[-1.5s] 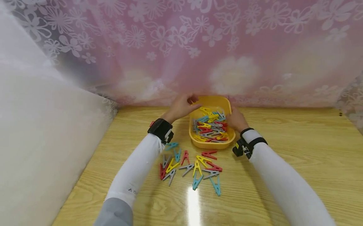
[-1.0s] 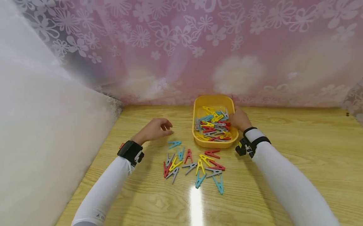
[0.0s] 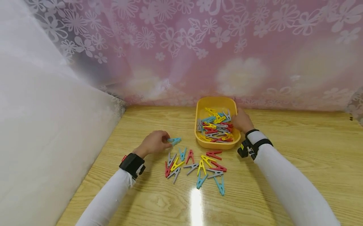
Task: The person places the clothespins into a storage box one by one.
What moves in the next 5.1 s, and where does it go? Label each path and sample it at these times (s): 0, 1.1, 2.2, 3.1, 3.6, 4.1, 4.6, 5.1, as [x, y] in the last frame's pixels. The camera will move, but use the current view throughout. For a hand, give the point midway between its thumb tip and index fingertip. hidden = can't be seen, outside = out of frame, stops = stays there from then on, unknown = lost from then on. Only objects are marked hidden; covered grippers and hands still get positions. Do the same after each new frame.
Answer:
blue clothespin: [183, 154] [183, 154] [182, 156] [202, 117] [206, 111] stops
left hand: [174, 142] [210, 104] [185, 150] [207, 106] [201, 108] [180, 125] [173, 151] [174, 153]

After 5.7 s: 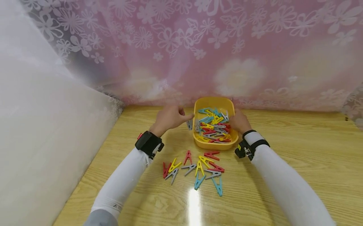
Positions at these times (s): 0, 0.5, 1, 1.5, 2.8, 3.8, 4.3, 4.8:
red clothespin: [166, 170] [166, 170] [166, 170] [166, 170] [164, 172] [180, 130] [211, 107] [202, 109]
left hand: [190, 119] [211, 106] [198, 108] [165, 137] [169, 167] [182, 126] [210, 105] [193, 113]

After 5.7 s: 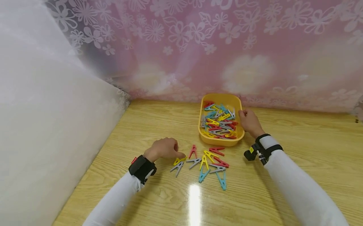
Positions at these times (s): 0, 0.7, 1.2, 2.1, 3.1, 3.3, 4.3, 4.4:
yellow clothespin: [179, 160] [179, 146] [204, 105] hidden hidden hidden hidden hidden
gray clothespin: [179, 167] [179, 167] [179, 167] [179, 167] [178, 166] [177, 166] [217, 97] hidden
left hand: [182, 156] [184, 143] [210, 109] [198, 118] [175, 172] [175, 171] [216, 106] unknown

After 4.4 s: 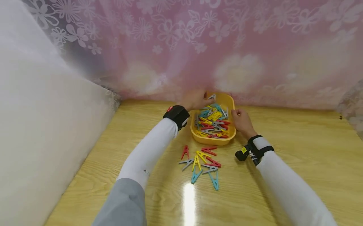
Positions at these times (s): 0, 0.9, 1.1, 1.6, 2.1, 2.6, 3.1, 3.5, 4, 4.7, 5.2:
red clothespin: [185, 152] [185, 152] [185, 152] [186, 150] [182, 141] [196, 106] hidden hidden hidden hidden hidden
gray clothespin: [187, 163] [187, 163] [187, 163] [187, 163] [187, 163] [187, 163] [187, 163] [187, 163] [187, 163] [184, 158] [190, 127]

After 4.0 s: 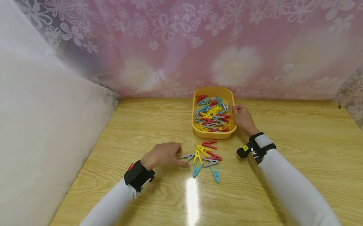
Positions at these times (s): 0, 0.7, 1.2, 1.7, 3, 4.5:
gray clothespin: [188, 158] [184, 154] [188, 124] [207, 102] hidden hidden
left hand: [185, 160] [182, 159] [188, 131] [207, 109] [192, 149] [198, 162]

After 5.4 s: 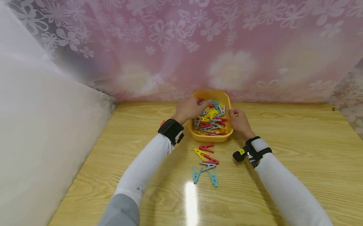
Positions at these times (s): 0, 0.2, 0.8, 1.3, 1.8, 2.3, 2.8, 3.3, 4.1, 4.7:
blue clothespin: [196, 176] [196, 176] [196, 176] [196, 176] [196, 176] [194, 169] [201, 119] [210, 124] stops
left hand: [206, 110] [204, 110] [199, 138] [195, 165] [199, 167] [198, 159] [203, 115] [204, 108] [200, 151] [206, 154]

